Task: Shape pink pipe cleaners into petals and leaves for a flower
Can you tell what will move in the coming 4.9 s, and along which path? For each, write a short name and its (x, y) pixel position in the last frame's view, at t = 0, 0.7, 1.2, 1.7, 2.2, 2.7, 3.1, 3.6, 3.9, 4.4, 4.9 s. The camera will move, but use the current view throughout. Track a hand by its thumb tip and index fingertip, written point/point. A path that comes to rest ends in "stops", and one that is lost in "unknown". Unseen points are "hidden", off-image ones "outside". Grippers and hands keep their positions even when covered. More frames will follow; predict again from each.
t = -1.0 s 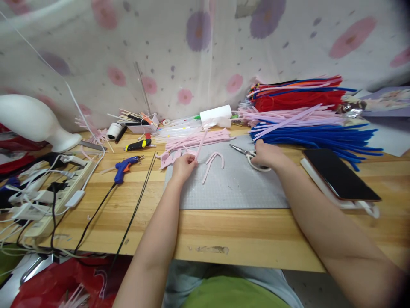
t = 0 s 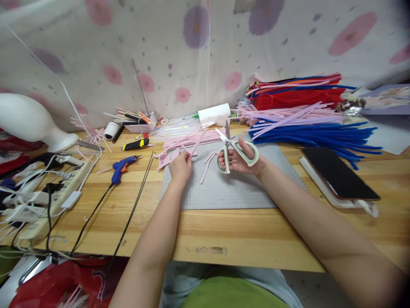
white-handled scissors: (233, 149) (226, 155) (230, 148) (234, 145) (234, 145) (231, 147) (231, 147) (243, 140) (250, 146) (249, 151) (256, 153)
short pink pipe cleaner: (197, 143) (205, 146) (212, 154) (214, 152) (215, 148) (209, 147) (209, 147) (190, 153) (192, 141) (206, 150) (216, 151)
left hand: (189, 158)/(190, 157) (196, 159)/(197, 158) (205, 160)/(206, 160) (205, 160)/(206, 161) (202, 158)/(203, 158) (195, 157)/(196, 157) (195, 157)/(196, 157) (187, 158)/(188, 157) (191, 155)/(188, 154) (204, 164)/(203, 161) (203, 159)/(204, 161)
right hand: (238, 135)/(222, 153) (231, 141)/(215, 161) (242, 134)/(219, 150) (246, 134)/(222, 148) (247, 133)/(224, 149) (242, 138)/(225, 154) (243, 138)/(222, 152) (235, 144)/(237, 146) (246, 153)/(253, 151) (243, 142)/(245, 137) (223, 151)/(220, 152)

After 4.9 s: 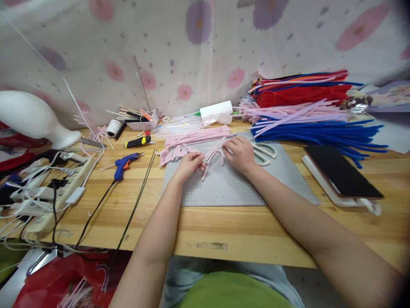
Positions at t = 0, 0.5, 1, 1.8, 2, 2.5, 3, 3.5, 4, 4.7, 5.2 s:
short pink pipe cleaner: (218, 149) (239, 136) (225, 162) (219, 155) (219, 155) (218, 157) (217, 157) (216, 158) (218, 154) (224, 159) (221, 159)
bent pink pipe cleaner: (218, 152) (212, 147) (206, 145) (199, 148) stops
left hand: (205, 157)/(206, 158) (218, 165)/(218, 156) (208, 156)/(211, 147) (222, 160)/(222, 162) (222, 161)/(222, 163) (222, 165)/(221, 165) (223, 166)/(223, 165) (220, 165)/(222, 165) (220, 163)/(222, 161) (229, 169)/(231, 167) (225, 168)/(226, 167)
right hand: (224, 149)/(222, 150) (233, 143)/(237, 142) (226, 165)/(223, 164) (218, 150)/(221, 150) (217, 150)/(221, 149) (216, 152)/(220, 152) (216, 153)/(220, 153) (216, 153)/(220, 153) (220, 150)/(218, 153) (225, 149)/(222, 152) (222, 151)/(219, 156)

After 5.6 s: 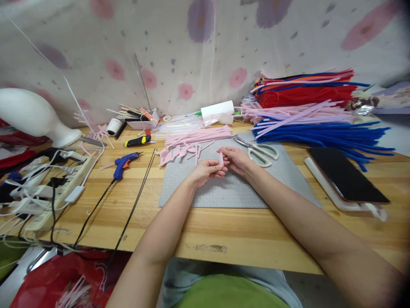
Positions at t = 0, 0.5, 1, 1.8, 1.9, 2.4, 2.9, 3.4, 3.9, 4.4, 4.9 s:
short pink pipe cleaner: (196, 154) (196, 154) (196, 154) (196, 154) (196, 154) (196, 154) (195, 155) (208, 151) (215, 148) (218, 154) (221, 152)
left hand: (225, 167)/(227, 164) (226, 167)/(228, 165) (226, 166)/(227, 164) (225, 165)/(224, 165) (225, 166)/(225, 166) (221, 159)/(222, 163) (199, 159)/(195, 159) (205, 154)/(205, 154) (207, 156)/(209, 154) (216, 158)/(216, 158) (222, 161)/(221, 162)
right hand: (220, 150)/(218, 153) (221, 149)/(221, 151) (224, 146)/(222, 148) (220, 150)/(222, 147) (222, 149)/(224, 146) (221, 151)/(224, 148) (225, 149)/(224, 148) (222, 153)/(215, 144) (226, 146)/(224, 146) stops

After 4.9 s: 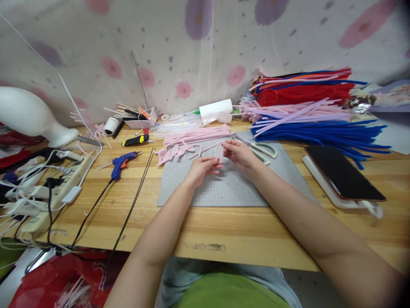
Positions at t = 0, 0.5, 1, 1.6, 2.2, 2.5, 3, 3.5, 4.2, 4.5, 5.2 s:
short pink pipe cleaner: (218, 151) (217, 155) (217, 155) (218, 154) (218, 154) (218, 154) (222, 158) (223, 160) (224, 161) (224, 162) (223, 157)
left hand: (220, 160)/(220, 161) (220, 158)/(219, 159) (221, 159)/(221, 159) (221, 162)/(222, 162) (224, 164)/(224, 165) (225, 164)/(224, 165) (226, 169)/(225, 169) (229, 172)/(226, 173) (229, 172)/(226, 174) (230, 172)/(226, 174) (227, 170)/(224, 171)
right hand: (222, 144)/(225, 146) (218, 148)/(221, 150) (218, 148)/(222, 149) (221, 144)/(224, 147) (220, 144)/(222, 147) (219, 144)/(222, 147) (225, 146)/(214, 157) (223, 149)/(221, 157) (224, 147)/(222, 154) (222, 149)/(222, 154) (223, 145)/(221, 151)

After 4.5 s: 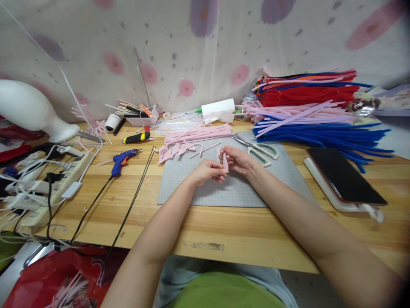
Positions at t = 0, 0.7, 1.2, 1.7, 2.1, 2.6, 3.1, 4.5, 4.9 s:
short pink pipe cleaner: (225, 162) (224, 157) (215, 158) (216, 158) (214, 158) (216, 155) (218, 162) (220, 155) (212, 157)
left hand: (231, 172)/(227, 173) (228, 170)/(225, 170) (220, 156)/(220, 161) (216, 157)/(217, 166) (216, 157)/(216, 161) (217, 157)/(218, 162) (221, 162)/(221, 162) (226, 164)/(226, 167) (203, 153)/(198, 157)
right hand: (223, 149)/(223, 154) (225, 145)/(222, 150) (216, 150)/(213, 152) (214, 153)/(213, 149) (215, 153)/(215, 151) (219, 155)/(215, 149) (220, 152)/(219, 155) (221, 144)/(223, 148) (226, 143)/(230, 138)

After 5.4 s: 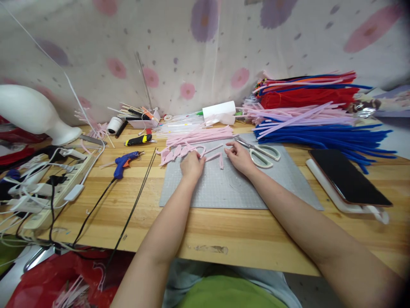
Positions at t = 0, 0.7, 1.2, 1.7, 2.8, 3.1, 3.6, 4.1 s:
short pink pipe cleaner: (221, 163) (221, 163) (221, 163) (221, 163) (221, 163) (221, 163) (223, 161) (208, 157)
bent pink pipe cleaner: (202, 148) (217, 154) (221, 158) (214, 167) (204, 159) (205, 159) (200, 155) (203, 154)
left hand: (204, 158)/(199, 158) (217, 156)/(221, 158) (220, 158)/(223, 162) (215, 158)/(212, 163) (200, 148)/(199, 153) (200, 148)/(199, 153) (196, 145)/(195, 151) (203, 146)/(203, 153)
right hand: (225, 150)/(225, 146) (223, 146)/(218, 153) (222, 151)/(221, 155) (218, 155)/(218, 161) (210, 170)/(214, 175) (210, 169)/(213, 175) (216, 165)/(226, 168) (209, 163)/(210, 163)

